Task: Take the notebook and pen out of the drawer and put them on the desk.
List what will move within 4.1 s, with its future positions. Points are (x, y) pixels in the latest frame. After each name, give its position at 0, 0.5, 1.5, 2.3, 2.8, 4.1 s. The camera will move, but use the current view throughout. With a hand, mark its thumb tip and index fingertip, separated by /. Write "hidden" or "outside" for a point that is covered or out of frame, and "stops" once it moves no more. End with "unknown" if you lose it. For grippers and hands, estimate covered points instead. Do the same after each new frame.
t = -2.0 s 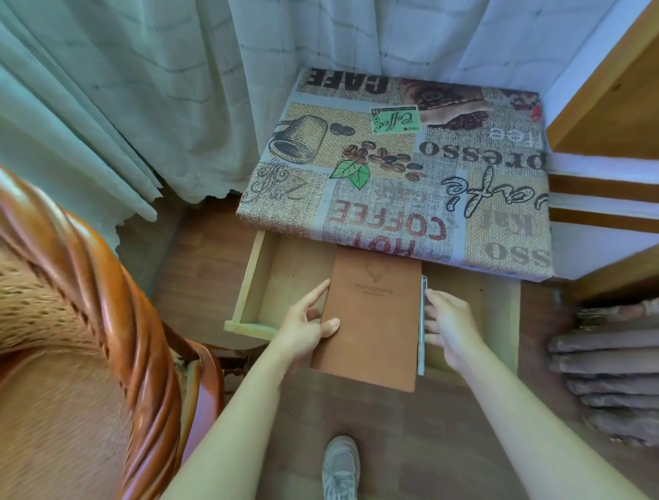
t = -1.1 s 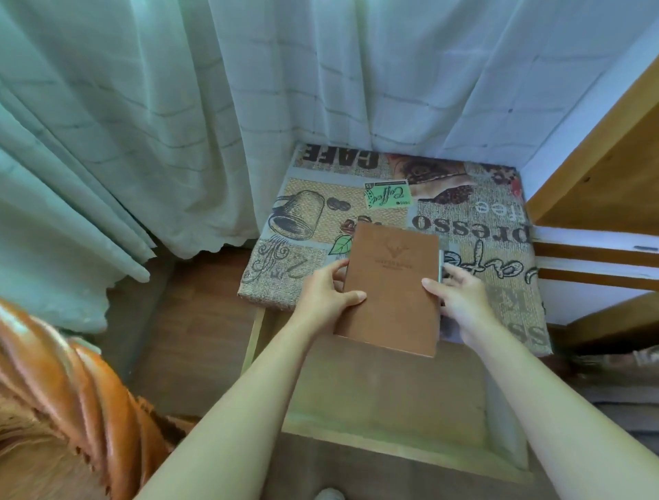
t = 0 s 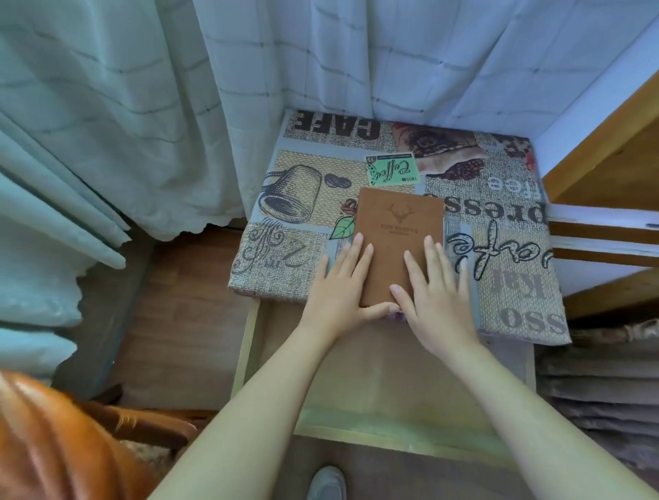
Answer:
white pen: (448, 254) (445, 262) (445, 262) (445, 262) (444, 250) (491, 247)
light wooden drawer: (386, 381) (389, 378) (396, 346) hidden hidden hidden
left hand: (396, 306)/(368, 243) (387, 456)/(361, 369) (368, 367)/(390, 295) (399, 276)/(363, 236) (380, 253)/(347, 212) (367, 241)/(344, 203)
right hand: (398, 285)/(413, 255) (374, 347)/(387, 298) (396, 339)/(406, 298) (453, 278)/(461, 253) (428, 258)/(453, 243) (479, 278)/(487, 247)

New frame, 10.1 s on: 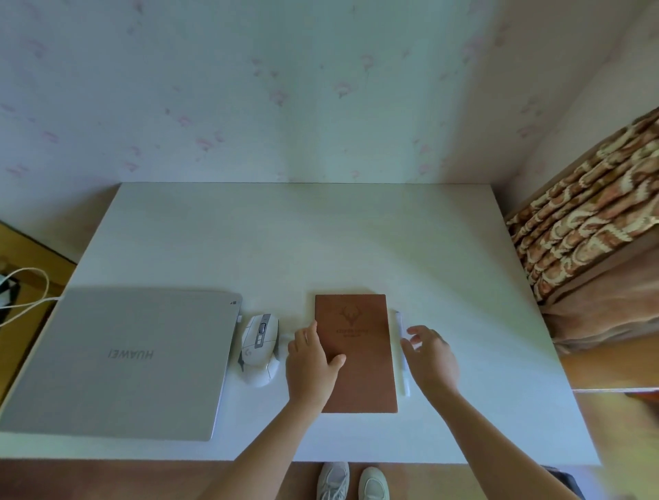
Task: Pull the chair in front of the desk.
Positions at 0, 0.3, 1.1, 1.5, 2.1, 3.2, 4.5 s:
left hand: (343, 351)/(313, 321) (368, 347)/(360, 326) outside unknown
right hand: (407, 341)/(408, 332) (424, 357)/(426, 339) outside unknown

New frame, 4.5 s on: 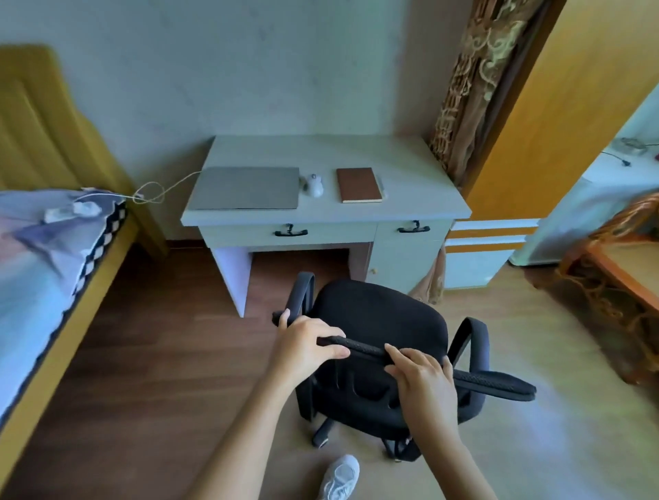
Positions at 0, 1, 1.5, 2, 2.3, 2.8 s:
black office chair: (381, 361) (260, 312) (246, 283) (247, 275) (243, 278) (235, 293)
left hand: (351, 344)/(346, 334) (234, 291)/(233, 282) (227, 260)/(226, 250) (226, 252)/(227, 245) (224, 256)/(224, 249) (219, 270)/(217, 247)
right hand: (393, 379)/(392, 355) (268, 292)/(271, 280) (260, 260)/(262, 251) (261, 255)/(262, 246) (257, 256)/(261, 247) (267, 270)/(271, 263)

